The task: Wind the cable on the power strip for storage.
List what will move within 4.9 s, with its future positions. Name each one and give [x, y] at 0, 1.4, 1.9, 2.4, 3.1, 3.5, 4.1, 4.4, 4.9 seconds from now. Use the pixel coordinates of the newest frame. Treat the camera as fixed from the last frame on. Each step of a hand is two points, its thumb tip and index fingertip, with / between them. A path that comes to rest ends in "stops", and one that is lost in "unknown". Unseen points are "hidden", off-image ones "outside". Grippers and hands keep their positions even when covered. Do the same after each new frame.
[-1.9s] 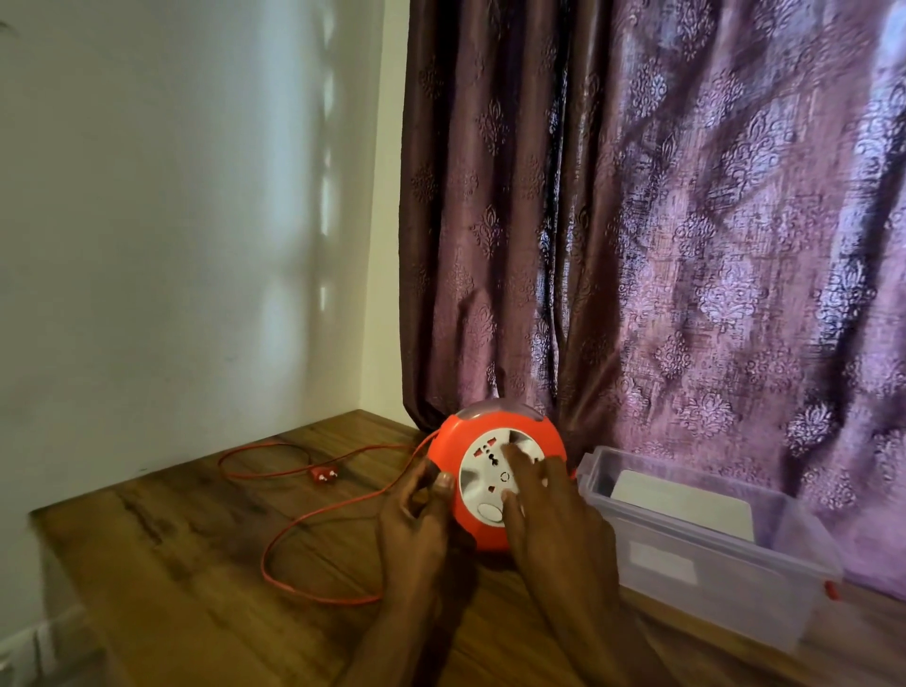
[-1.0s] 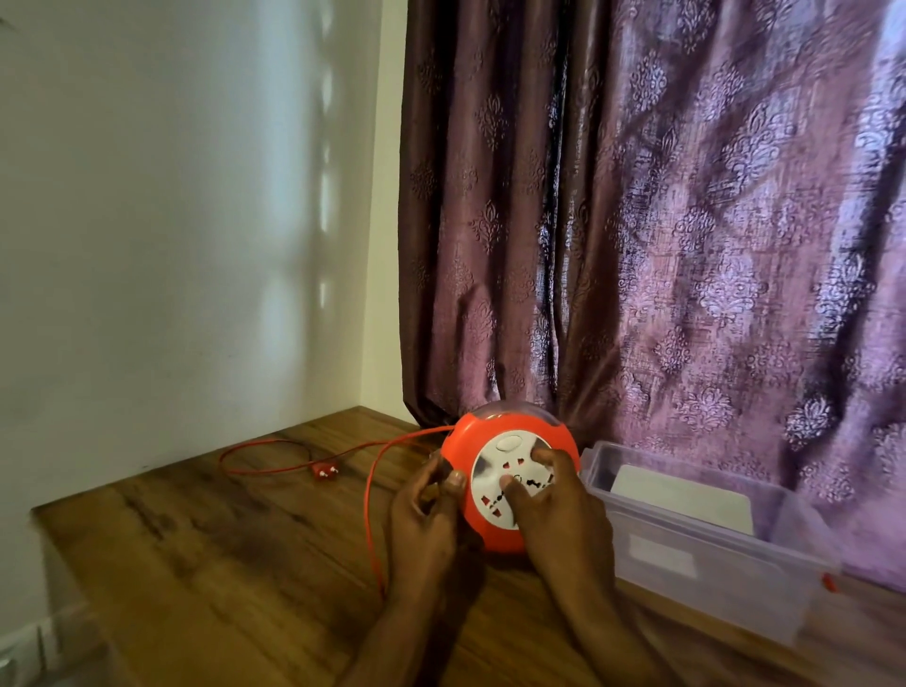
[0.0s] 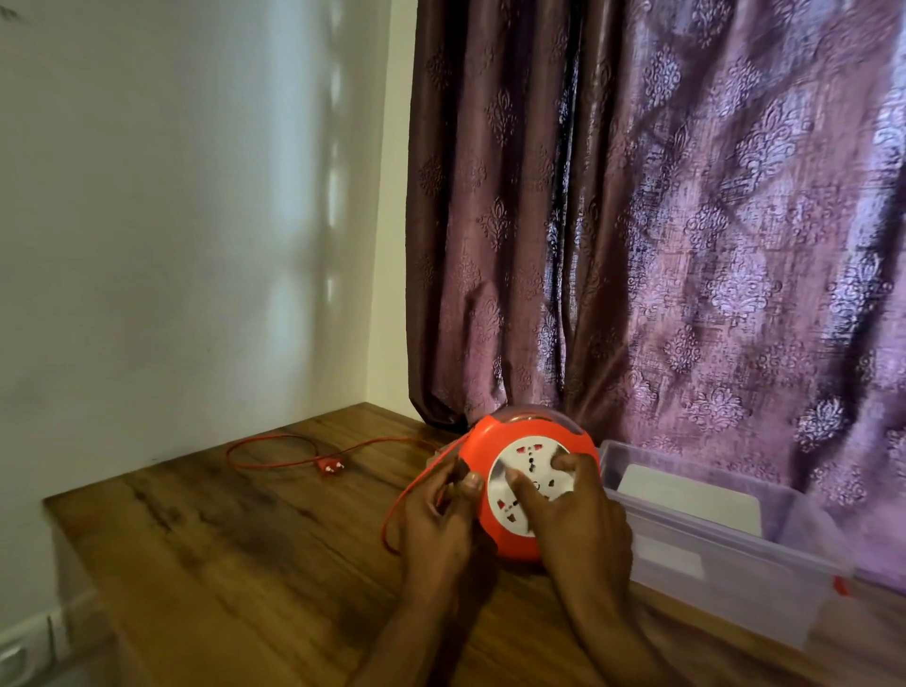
orange and white power strip reel: [529, 482] [512, 477] [524, 485] [507, 474] [518, 479] [501, 470] [528, 480] [520, 480] [514, 473]
left hand: [481, 461]/[478, 448] [460, 465]/[452, 448] [472, 468]/[463, 450] [459, 458]/[453, 449] [471, 464]/[458, 444] [450, 467]/[450, 452] [473, 469]/[467, 451] [468, 464]/[462, 444] [465, 463]/[456, 445]
right hand: [510, 469]/[553, 458] [513, 494]/[524, 441] [498, 492]/[532, 442] [514, 494]/[511, 435] [515, 473]/[536, 451] [516, 481]/[529, 429] [501, 473]/[547, 455] [522, 467]/[545, 467] [505, 503]/[501, 437]

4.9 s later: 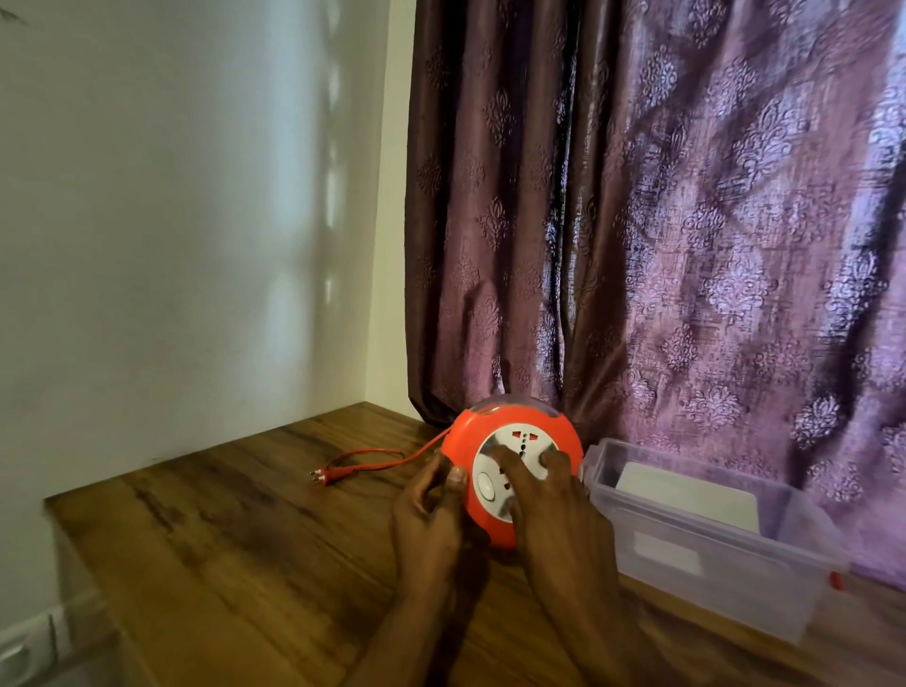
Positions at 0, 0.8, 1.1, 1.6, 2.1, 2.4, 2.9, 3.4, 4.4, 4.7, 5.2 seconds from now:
orange and white power strip reel: [512, 470] [508, 471] [513, 474] [511, 474] [507, 472] [510, 472] [526, 480] [491, 463] [519, 477] [521, 481] [500, 472]
left hand: [464, 460]/[455, 443] [455, 464]/[456, 449] [459, 464]/[457, 448] [460, 463]/[451, 449] [457, 462]/[454, 447] [462, 464]/[458, 444] [479, 467]/[472, 448] [445, 462]/[439, 441] [471, 463]/[462, 446] [472, 471]/[463, 449] [452, 462]/[441, 444]
right hand: [504, 500]/[499, 435] [495, 513]/[484, 448] [499, 515]/[488, 449] [512, 483]/[532, 434] [494, 512]/[478, 454] [494, 517]/[483, 452] [503, 474]/[545, 452] [490, 515]/[477, 448] [491, 488]/[526, 438] [515, 469]/[544, 462] [497, 521]/[483, 446]

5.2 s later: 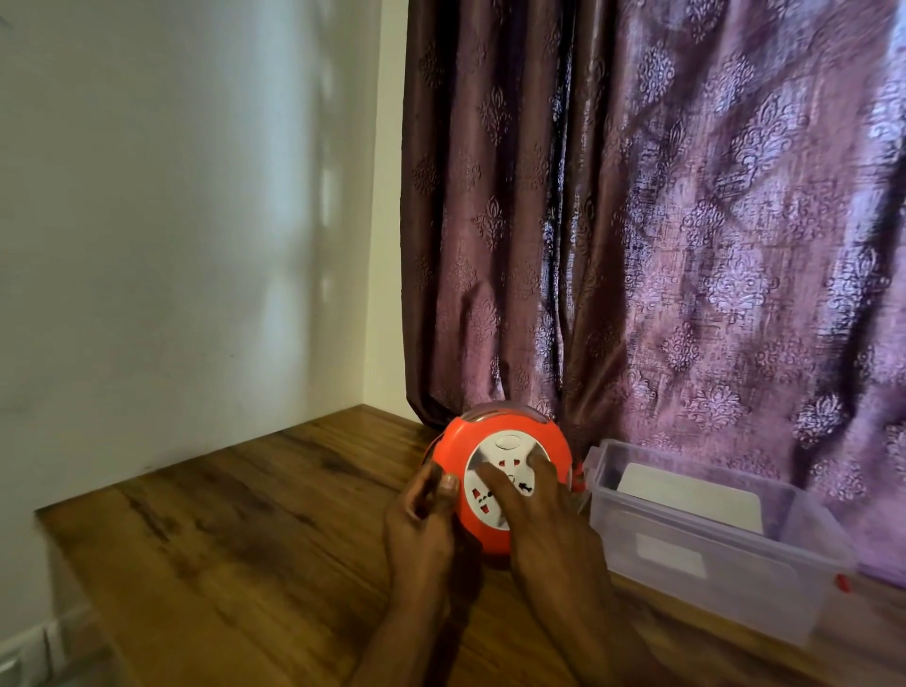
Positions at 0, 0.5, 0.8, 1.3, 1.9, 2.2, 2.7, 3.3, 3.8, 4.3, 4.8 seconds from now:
orange and white power strip reel: [501, 477] [519, 486] [521, 482] [523, 485] [519, 493] [523, 493] [527, 490] [530, 487] [537, 497] [512, 495] [398, 537]
left hand: [452, 469]/[440, 449] [467, 472]/[462, 452] [475, 474]/[468, 456] [427, 453]/[461, 461] [432, 449]/[456, 459] [474, 464]/[458, 453] [450, 465]/[449, 459] [486, 480]/[447, 446] [498, 490]/[466, 456] [472, 485]/[433, 462] [357, 514]/[343, 519]
right hand: [499, 527]/[483, 452] [493, 498]/[526, 447] [497, 497]/[531, 445] [505, 501]/[535, 450] [499, 507]/[525, 453] [502, 508]/[530, 452] [505, 504]/[533, 450] [502, 496]/[537, 449] [511, 485]/[552, 464] [505, 484]/[531, 454] [454, 541]/[464, 539]

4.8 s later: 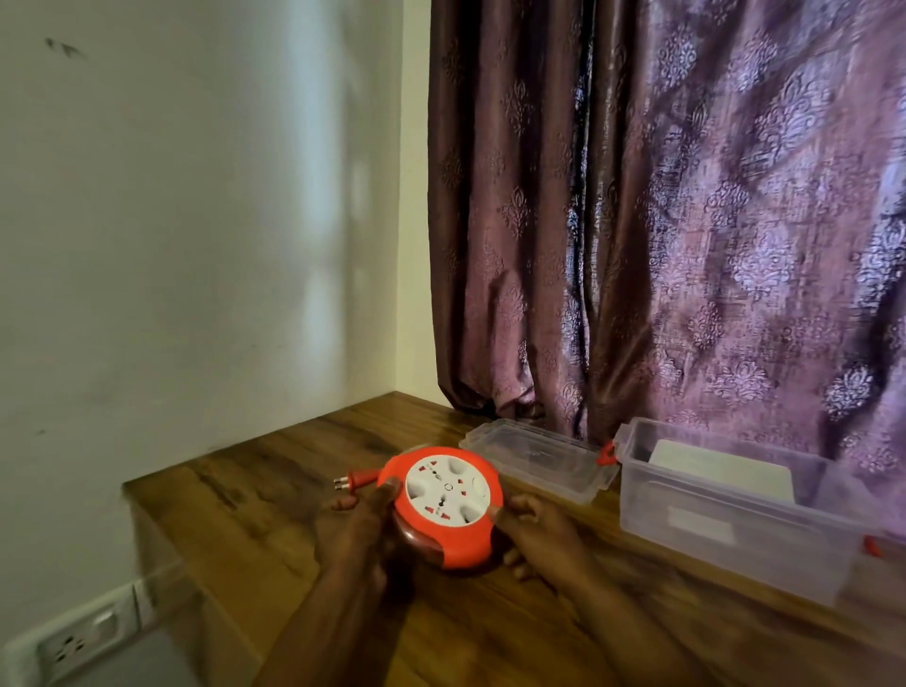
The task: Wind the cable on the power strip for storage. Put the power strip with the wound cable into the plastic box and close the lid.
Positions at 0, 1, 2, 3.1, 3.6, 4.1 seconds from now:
orange and white power strip reel: [443, 501] [438, 520] [435, 527] stops
clear plastic box with red handles: [740, 510] [740, 510] [764, 548] [609, 606] [612, 608] [596, 632]
left hand: [404, 484]/[389, 490] [385, 510]/[378, 521] [656, 500]/[678, 474] [542, 493]/[563, 485] unknown
right hand: [492, 507]/[501, 507] [479, 506]/[488, 499] [743, 531]/[744, 507] [493, 612]/[487, 566] [483, 609]/[475, 559] [474, 567]/[469, 551]

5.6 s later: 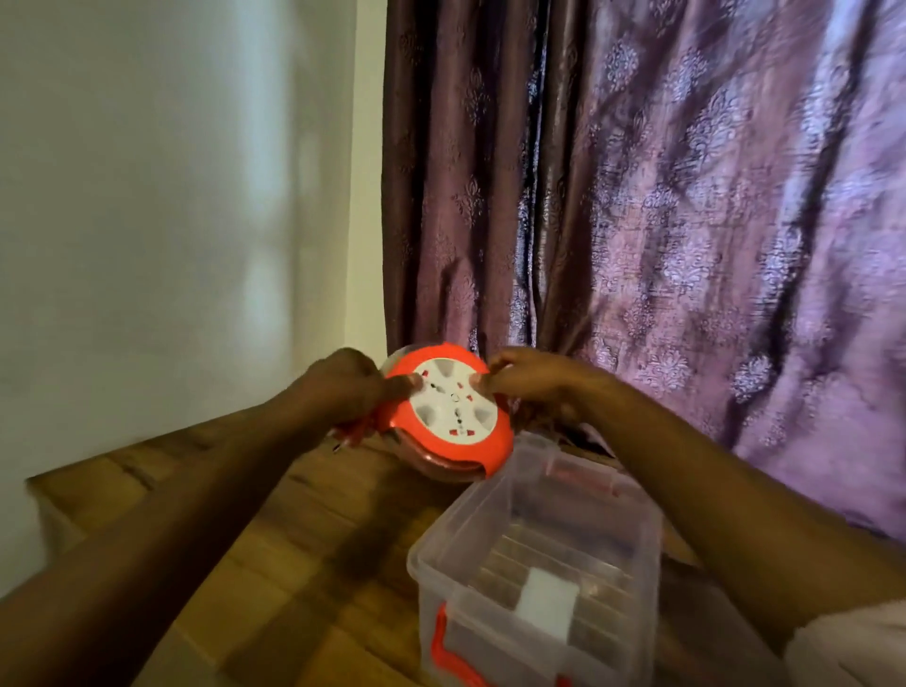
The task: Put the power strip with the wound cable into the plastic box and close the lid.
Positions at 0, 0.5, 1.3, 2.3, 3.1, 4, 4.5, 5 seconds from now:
orange and white power strip reel: [447, 409] [575, 506] [558, 556] [563, 546] stops
clear plastic lid: [502, 437] [502, 437] [502, 437] [477, 431] [504, 334] [523, 524] [516, 544] [529, 541]
left hand: [422, 373]/[386, 408] [542, 486]/[498, 495] [516, 533]/[492, 488] [477, 470]/[482, 450] [497, 317]/[493, 284] [503, 429]/[482, 434] [495, 449]/[483, 437] [498, 444]/[482, 439]
right hand: [470, 383]/[483, 386] [586, 458]/[589, 459] [558, 491]/[563, 481] [535, 443]/[546, 448] [576, 375]/[595, 355] [609, 420]/[632, 460] [603, 447]/[632, 453] [605, 442]/[631, 463]

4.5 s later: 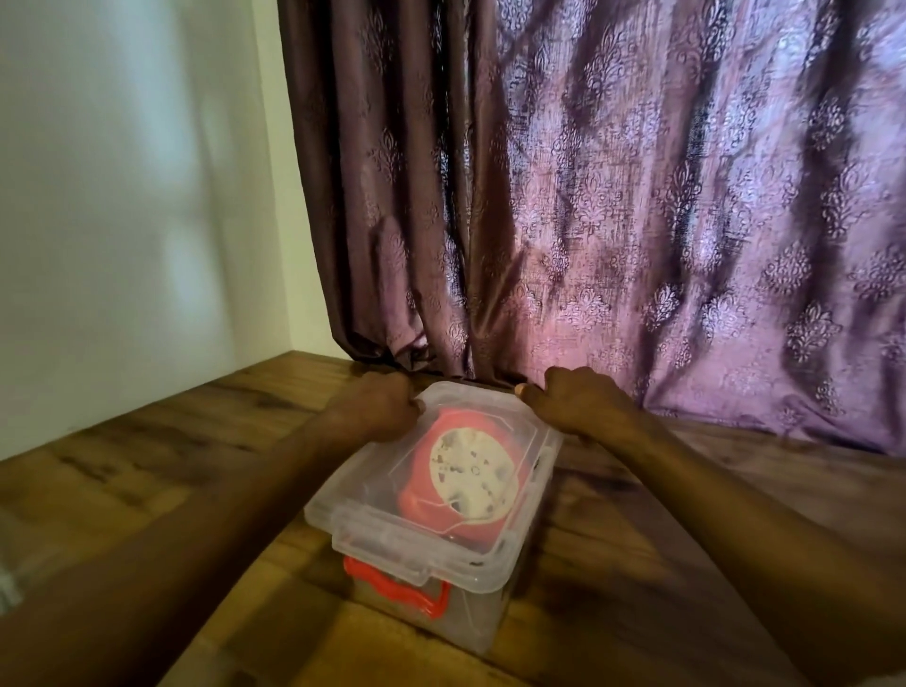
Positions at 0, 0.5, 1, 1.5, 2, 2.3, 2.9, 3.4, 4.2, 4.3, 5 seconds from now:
orange and white power strip reel: [464, 476] [464, 476] [464, 476] [464, 476] [464, 476] [464, 476] [456, 460] [412, 451] [405, 441] [405, 441] [408, 397]
clear plastic box with red handles: [439, 531] [439, 531] [439, 531] [439, 531] [439, 531] [439, 531] [448, 500] [398, 486] [395, 476] [395, 475] [397, 409]
clear plastic lid: [439, 479] [451, 475] [452, 473] [452, 471] [442, 472] [442, 472] [437, 456] [391, 436] [386, 433] [385, 432] [388, 368]
left hand: [418, 397]/[411, 388] [422, 392]/[411, 391] [440, 382]/[426, 377] [457, 614]/[468, 487] [446, 561]/[451, 502] [484, 538]/[451, 507] [391, 474]/[393, 485] [493, 496]/[478, 404] [474, 474]/[473, 395] [477, 473]/[473, 398] [393, 403]/[393, 373]
right hand: [516, 384]/[547, 387] [519, 379]/[546, 396] [528, 382]/[543, 388] [537, 382]/[540, 379] [540, 384]/[540, 379] [538, 385]/[540, 376] [499, 383]/[518, 393] [475, 400]/[481, 410] [489, 393]/[503, 388] [490, 394]/[502, 389] [421, 381]/[441, 371]

